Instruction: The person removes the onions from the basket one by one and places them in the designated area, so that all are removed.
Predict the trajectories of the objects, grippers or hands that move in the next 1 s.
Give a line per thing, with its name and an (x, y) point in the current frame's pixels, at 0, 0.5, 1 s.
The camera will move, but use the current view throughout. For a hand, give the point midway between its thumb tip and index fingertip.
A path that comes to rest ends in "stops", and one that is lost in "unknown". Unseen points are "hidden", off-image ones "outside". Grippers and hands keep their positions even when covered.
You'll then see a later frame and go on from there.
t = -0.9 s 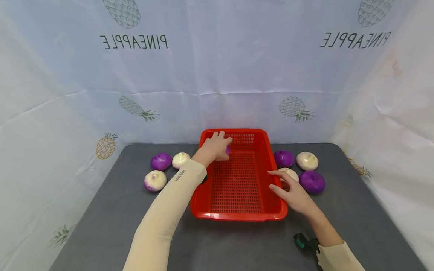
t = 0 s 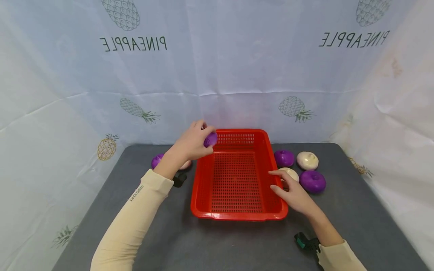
purple onion: (210, 139) (191, 147) (185, 163)
left hand: (213, 140) (194, 148) (188, 165)

